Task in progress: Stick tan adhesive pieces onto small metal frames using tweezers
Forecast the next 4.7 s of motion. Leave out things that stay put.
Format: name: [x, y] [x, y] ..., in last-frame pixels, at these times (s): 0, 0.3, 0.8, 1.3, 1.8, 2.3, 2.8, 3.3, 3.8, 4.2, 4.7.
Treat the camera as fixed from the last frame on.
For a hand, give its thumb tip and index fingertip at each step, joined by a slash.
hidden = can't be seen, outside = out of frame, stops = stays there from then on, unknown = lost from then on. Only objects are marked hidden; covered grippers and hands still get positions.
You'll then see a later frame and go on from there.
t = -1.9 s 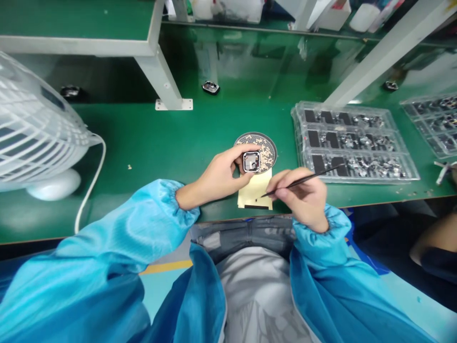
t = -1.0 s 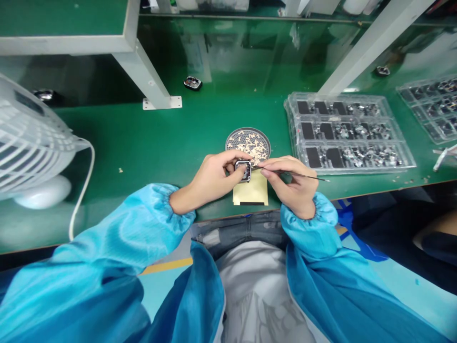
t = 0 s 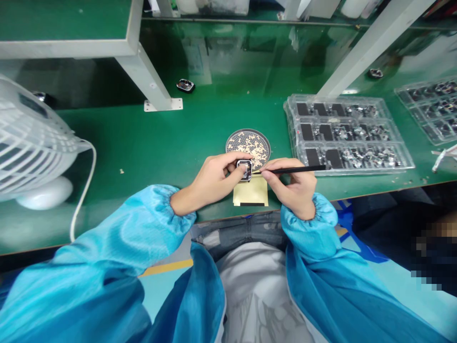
black tweezers: [291, 170] [291, 169] [291, 169] [359, 126] [376, 119] [274, 163] [275, 167] stops
small square watch case frame: [243, 171] [244, 170] [240, 164] [238, 164] [239, 167] [235, 183] [245, 164] [252, 163] [252, 163] [254, 164] [255, 166]
left hand: [245, 167]/[252, 159] [246, 162]/[252, 158] [242, 162]/[248, 154] [248, 164]/[245, 154] [245, 151]/[247, 159] [252, 172]/[246, 179] [247, 156]/[253, 153] [254, 173]/[258, 152] [256, 175]/[257, 150] [256, 178]/[259, 153] [255, 176]/[261, 154]
right hand: [263, 175]/[266, 169] [263, 175]/[266, 170] [282, 171]/[276, 174] [344, 133]/[349, 131] [350, 126]/[354, 122] [259, 168]/[258, 155] [260, 171]/[263, 175] [259, 169]/[257, 173] stops

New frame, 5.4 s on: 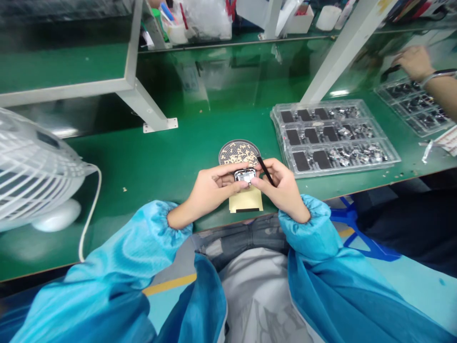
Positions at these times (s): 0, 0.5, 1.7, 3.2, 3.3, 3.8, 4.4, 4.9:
left hand: [249, 188]/[249, 164] [250, 186]/[250, 164] [249, 189]/[250, 166] [249, 187]/[246, 165] [248, 188]/[246, 165] [249, 191]/[245, 171] [252, 187]/[253, 172] [252, 187]/[255, 176]

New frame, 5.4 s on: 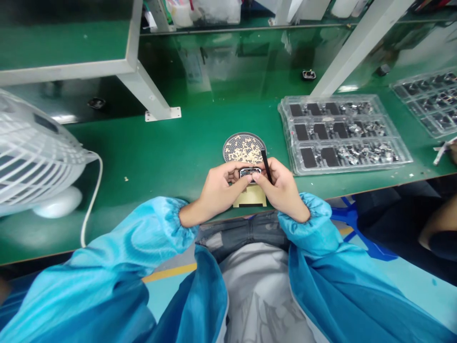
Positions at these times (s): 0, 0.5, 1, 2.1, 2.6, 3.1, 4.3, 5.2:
black tweezers: [267, 167] [275, 164] [269, 172] [276, 166] [283, 172] [287, 167] [274, 181] [275, 185]
small square watch case frame: [250, 174] [249, 176] [242, 172] [204, 115] [194, 92] stops
small square watch case frame: [308, 74] [308, 74] [308, 74] [308, 74] [308, 74] [286, 62] [232, 191] [233, 190]
left hand: [253, 177]/[256, 167] [248, 176]/[254, 168] [244, 174]/[249, 168] [205, 116]/[206, 123] [277, 91]/[276, 82] [278, 78]/[275, 67] [233, 189]/[242, 182] [232, 190]/[242, 182]
right hand: [252, 174]/[254, 171] [261, 164]/[261, 166] [251, 174]/[251, 170] [267, 163]/[261, 169] [276, 171]/[268, 176] [277, 168]/[270, 167] [260, 186]/[259, 184] [256, 190]/[253, 186]

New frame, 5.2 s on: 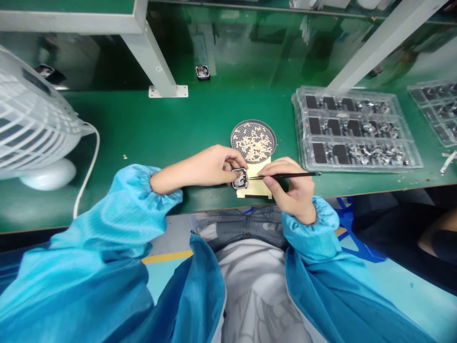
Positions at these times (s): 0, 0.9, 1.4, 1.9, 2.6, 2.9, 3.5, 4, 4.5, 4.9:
black tweezers: [286, 175] [282, 181] [287, 180] [311, 170] [307, 166] [300, 161] [293, 177] [292, 179] [294, 175] [394, 145]
small square watch case frame: [239, 178] [239, 178] [241, 176] [251, 166] [254, 164] [259, 163] [259, 159] [259, 161] [260, 153] [250, 148]
left hand: [237, 179]/[248, 172] [235, 178]/[251, 171] [241, 171]/[250, 167] [251, 166]/[249, 158] [255, 162]/[249, 155] [259, 164]/[255, 157] [263, 155]/[254, 151] [263, 158]/[254, 152] [257, 152]/[250, 144] [248, 148]/[252, 140]
right hand: [264, 179]/[263, 175] [262, 187]/[259, 182] [267, 182]/[265, 180] [292, 166]/[294, 163] [288, 163]/[289, 160] [293, 157]/[290, 156] [273, 177]/[274, 170] [269, 177]/[269, 173] [284, 175]/[279, 174] [373, 140]/[369, 144]

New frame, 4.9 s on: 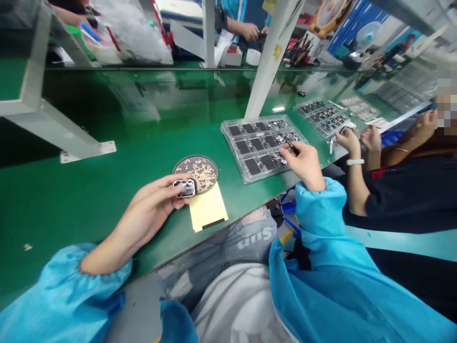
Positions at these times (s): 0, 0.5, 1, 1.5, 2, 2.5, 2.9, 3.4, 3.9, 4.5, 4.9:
black tweezers: [293, 150] [262, 165] [219, 185] [226, 186] [224, 184] [224, 183] [224, 183] [221, 188] [222, 185] [216, 195] [221, 176]
small square watch case frame: [184, 188] [192, 200] [199, 214] [203, 194] [205, 191] [207, 191] [207, 193] [207, 196] [205, 192] [198, 197] [177, 176]
small silver circuit board: hidden hidden [204, 194] [204, 196] [203, 194] [203, 194] [203, 195] [204, 197] [201, 194] [186, 184] [175, 176]
left hand: [186, 186]/[190, 177] [202, 195]/[197, 192] [208, 201]/[201, 209] [195, 191]/[204, 185] [203, 203]/[205, 182] [204, 202]/[205, 181] [206, 203]/[209, 184] [209, 201]/[208, 192] [203, 198]/[203, 190] [198, 200]/[204, 191] [173, 179]/[176, 168]
right hand: [280, 150]/[281, 152] [275, 153]/[279, 153] [206, 194]/[202, 187] [207, 198]/[214, 199] [205, 197]/[212, 199] [207, 193]/[213, 197] [203, 200]/[211, 187] [205, 203]/[211, 194] [203, 200]/[208, 187] [205, 200]/[203, 197] [213, 179]/[210, 178]

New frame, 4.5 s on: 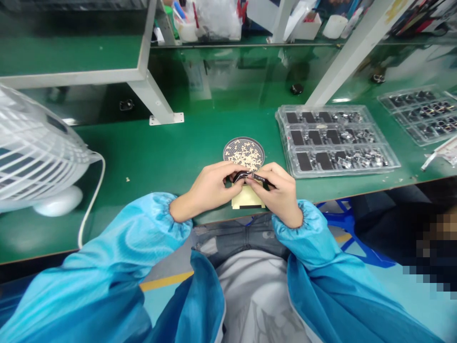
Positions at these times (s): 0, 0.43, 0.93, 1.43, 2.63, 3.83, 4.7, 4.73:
black tweezers: [261, 179] [269, 162] [271, 171] [285, 184] [283, 164] [262, 190] [293, 176] [297, 177]
small square watch case frame: [240, 176] [225, 152] [193, 103] stops
small square watch case frame: [296, 89] [296, 89] [296, 89] [298, 85] [234, 155] [232, 165] [238, 177] [237, 176]
small silver circuit board: [234, 161] [226, 152] hidden hidden hidden hidden hidden hidden
left hand: [242, 180]/[249, 172] [224, 153]/[228, 145] [205, 91]/[197, 87] [293, 96]/[293, 87] [234, 149]/[229, 141] [233, 153]/[240, 157] [244, 175]/[246, 169] [243, 174]/[245, 168]
right hand: [250, 181]/[249, 178] [261, 163]/[257, 161] [262, 173]/[259, 170] [282, 176]/[264, 188] [270, 166]/[268, 162] [248, 200]/[250, 197] [271, 176]/[280, 175] [271, 177]/[280, 175]

